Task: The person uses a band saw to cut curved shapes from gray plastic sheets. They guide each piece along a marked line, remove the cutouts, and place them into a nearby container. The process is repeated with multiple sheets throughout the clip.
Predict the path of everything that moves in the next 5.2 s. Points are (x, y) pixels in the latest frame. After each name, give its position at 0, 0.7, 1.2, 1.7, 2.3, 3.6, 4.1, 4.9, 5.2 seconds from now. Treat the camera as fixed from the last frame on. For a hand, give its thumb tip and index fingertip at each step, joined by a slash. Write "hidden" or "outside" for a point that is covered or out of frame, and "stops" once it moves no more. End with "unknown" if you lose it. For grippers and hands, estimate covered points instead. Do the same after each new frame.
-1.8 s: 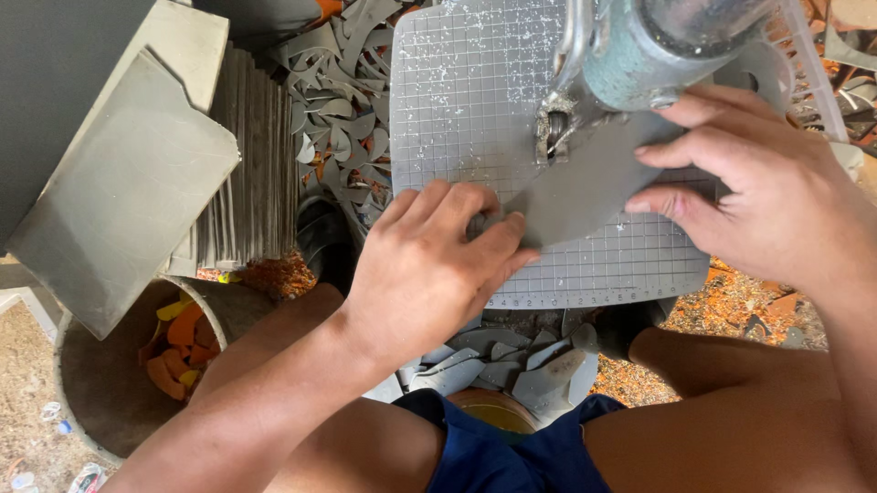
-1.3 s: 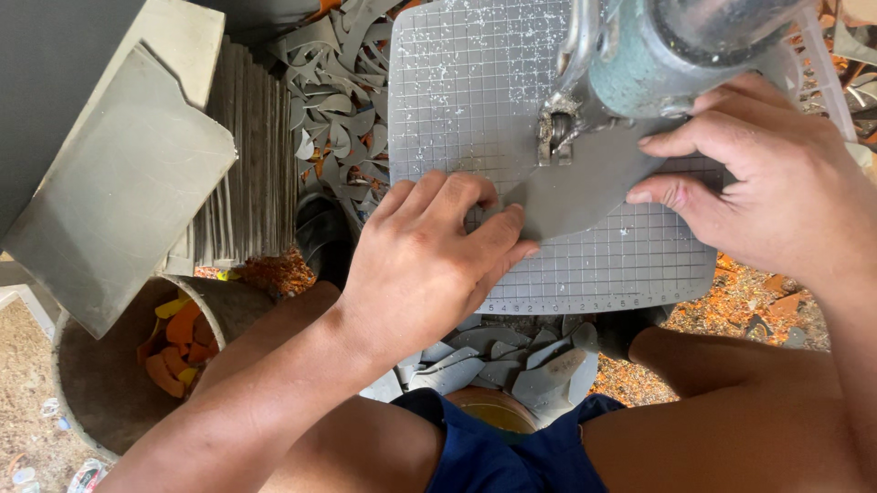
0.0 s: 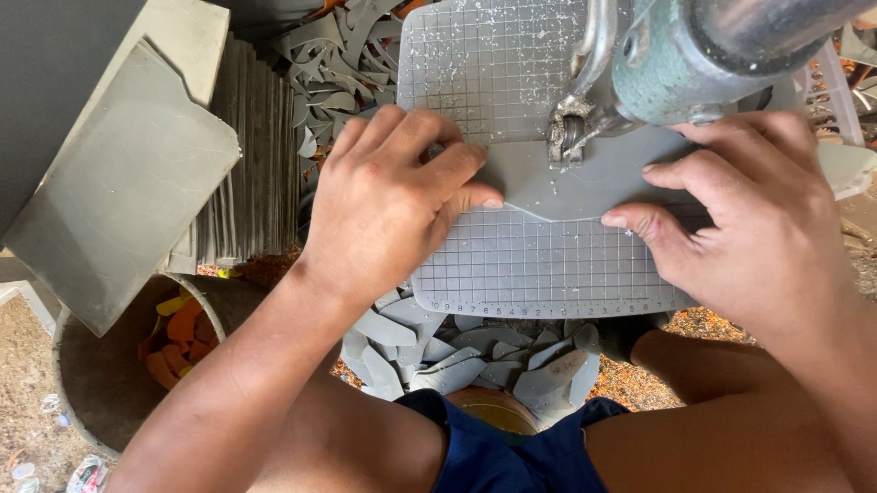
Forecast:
gray curved plastic piece: (582, 178) (577, 175) (572, 175) (571, 173) (572, 171) (564, 160) (563, 149) (562, 136) (562, 134)
left hand: (499, 204)/(470, 165) (482, 159)/(448, 113) (494, 168)/(462, 141) (525, 241)/(499, 163) (516, 219)/(504, 136) (614, 266)/(531, 231) (579, 261)/(523, 223) (552, 253)/(510, 194) (542, 242)/(510, 184)
right hand: (624, 211)/(665, 174) (589, 227)/(652, 187) (597, 259)/(646, 187) (631, 251)/(636, 208) (601, 266)/(624, 219) (668, 190)/(608, 167) (611, 230)/(612, 158) (590, 223)/(604, 150) (586, 220)/(604, 151)

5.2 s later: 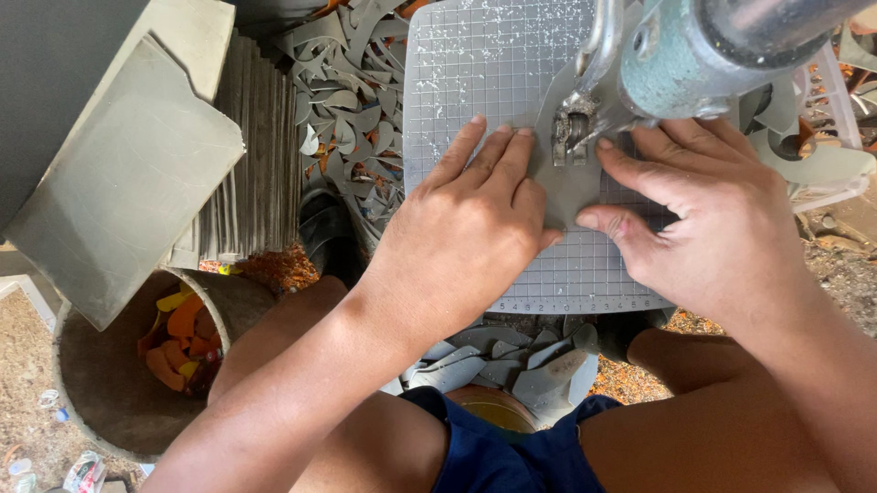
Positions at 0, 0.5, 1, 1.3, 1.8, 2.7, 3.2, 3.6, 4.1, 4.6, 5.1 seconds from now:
gray curved plastic piece: (569, 134) (568, 128) (568, 122) (559, 120) (555, 116) (553, 104) (552, 96) (552, 92) (554, 84) (572, 23) hidden
left hand: (547, 242)/(516, 184) (538, 231)/(510, 187) (532, 219)/(514, 167) (549, 226)/(517, 186) (544, 205)/(512, 179) (540, 173)/(513, 149) (540, 164)/(521, 119) (543, 157)/(525, 107) (542, 148)/(526, 103) (481, 61)/outside (397, 107)/(398, 84)
right hand: (591, 221)/(610, 152) (583, 210)/(609, 153) (574, 210)/(615, 153) (687, 119)/(688, 102) (638, 134)/(628, 130) (633, 135)/(659, 129) (642, 134)/(652, 120) (653, 135)/(661, 118) (673, 136)/(666, 118) (726, 76)/(723, 40) (779, 203)/(776, 185)

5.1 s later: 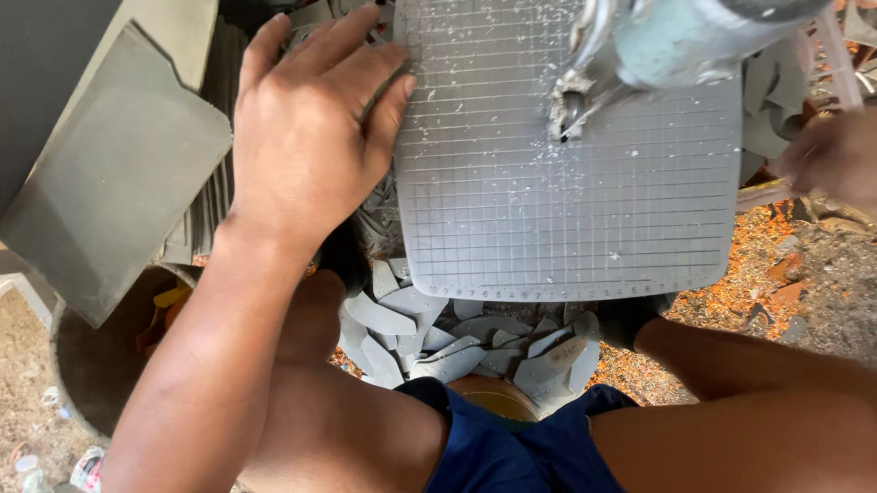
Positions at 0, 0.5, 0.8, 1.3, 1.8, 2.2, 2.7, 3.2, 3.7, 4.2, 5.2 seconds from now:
gray curved plastic piece: hidden hidden hidden (522, 325) (718, 202) (559, 234) (543, 174) (551, 167) (568, 167) (580, 158) (569, 156)
left hand: (392, 86)/(393, 61) (312, 106)/(317, 75) (335, 131)/(326, 131) (354, 137)/(341, 137) (400, 183)/(380, 166) (516, 287)/(508, 230) (506, 211)/(490, 158) (515, 206)/(493, 158) (536, 214)/(499, 179) (555, 205)/(515, 176) (504, 225)/(510, 170)
right hand: (782, 186)/(779, 168) (507, 331)/(513, 312) (513, 324)/(516, 314) (552, 322)/(523, 299) (741, 317)/(713, 262) (688, 267)/(681, 213) (619, 249)/(618, 216) (639, 238)/(634, 210) (662, 183)/(660, 154) (663, 149)/(683, 104) (595, 241)/(621, 176)

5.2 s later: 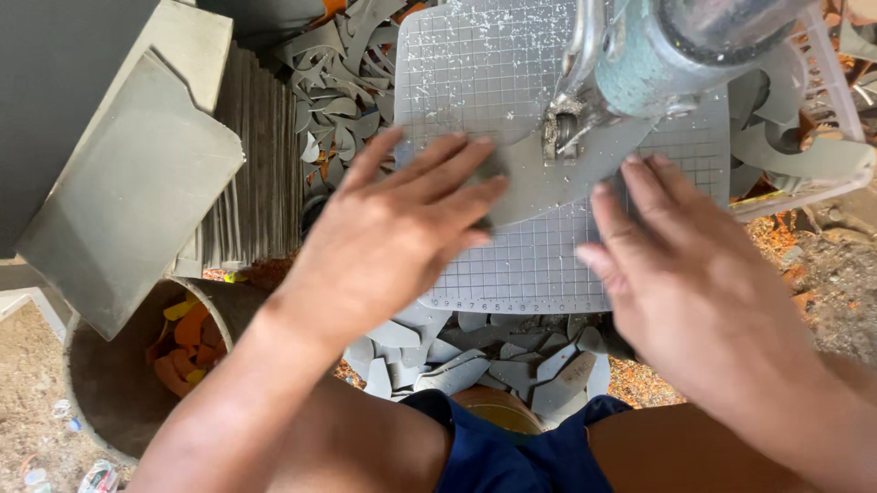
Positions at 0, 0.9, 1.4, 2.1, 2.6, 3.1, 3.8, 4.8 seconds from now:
gray curved plastic piece: (555, 171) (557, 171) (556, 153) (543, 136) (542, 129) (532, 108) (519, 86) (503, 76)
left hand: (494, 239)/(498, 186) (529, 261)/(513, 208) (565, 249)/(536, 212) (513, 231)/(510, 167) (501, 225)/(512, 168) (501, 230)/(513, 163) stops
right hand: (582, 252)/(606, 189) (586, 201)/(619, 158) (597, 173)/(619, 135) (579, 201)/(609, 185) (532, 240)/(578, 218) (560, 227)/(592, 204) (579, 200)/(600, 180) (601, 171)/(607, 150)

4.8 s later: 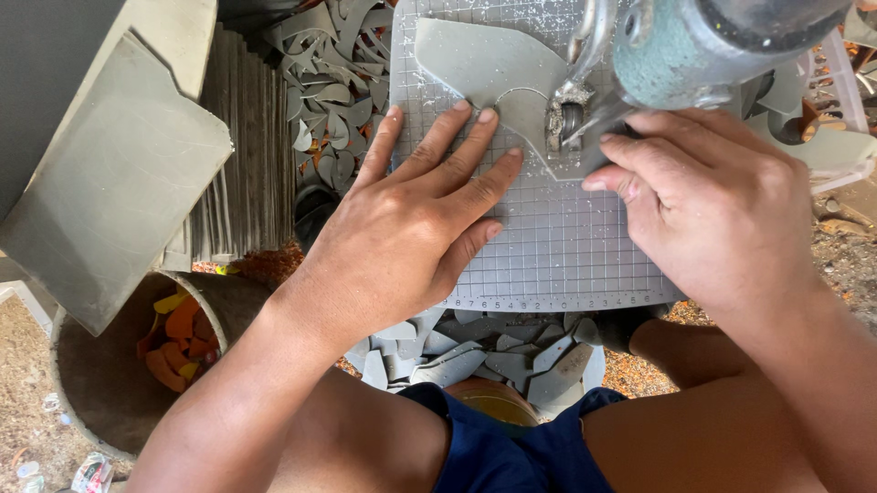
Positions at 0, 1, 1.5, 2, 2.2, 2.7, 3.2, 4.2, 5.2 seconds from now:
gray curved plastic piece: (504, 68) (487, 61) (481, 60) (476, 47) (483, 7) (824, 40) hidden hidden hidden
small rounded gray plastic offcut: hidden hidden hidden (515, 93) (516, 94) (523, 100) (337, 60) hidden hidden
left hand: (497, 231)/(515, 154) (491, 226)/(513, 148) (490, 225)/(511, 146) (491, 216)/(499, 137) (483, 170)/(493, 104) (507, 119)/(521, 61) (336, 85)/(305, 28) (375, 167)/(346, 99) (523, 320)/(514, 245)
right hand: (604, 168)/(611, 146) (604, 140)/(625, 130) (605, 137)/(622, 124) (625, 120)/(617, 116) (649, 75)/(667, 55) (682, 122)/(706, 73) (572, 311)/(572, 288) (498, 310)/(507, 280) (687, 264)/(663, 194)

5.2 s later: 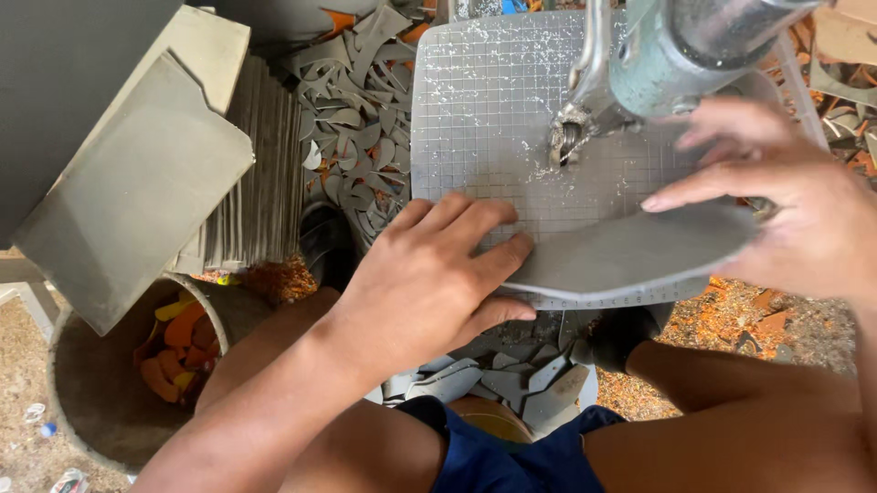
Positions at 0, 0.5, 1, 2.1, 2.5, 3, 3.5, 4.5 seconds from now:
gray curved plastic piece: (628, 257) (604, 227) (595, 187) (593, 179) (590, 177) (584, 174) (575, 170) (580, 176)
left hand: (528, 312)/(522, 241) (536, 282)/(529, 225) (549, 245)/(521, 208) (518, 213)/(505, 157) (508, 192)/(492, 136) (509, 159)/(483, 111) (507, 143)/(471, 106) (544, 222)/(520, 146)
right hand: (679, 270)/(658, 204) (658, 201)/(657, 174) (656, 211)/(651, 144) (618, 224)/(651, 162) (601, 228)/(652, 174) (577, 226)/(651, 180) (570, 229)/(648, 180) (603, 270)/(619, 215)

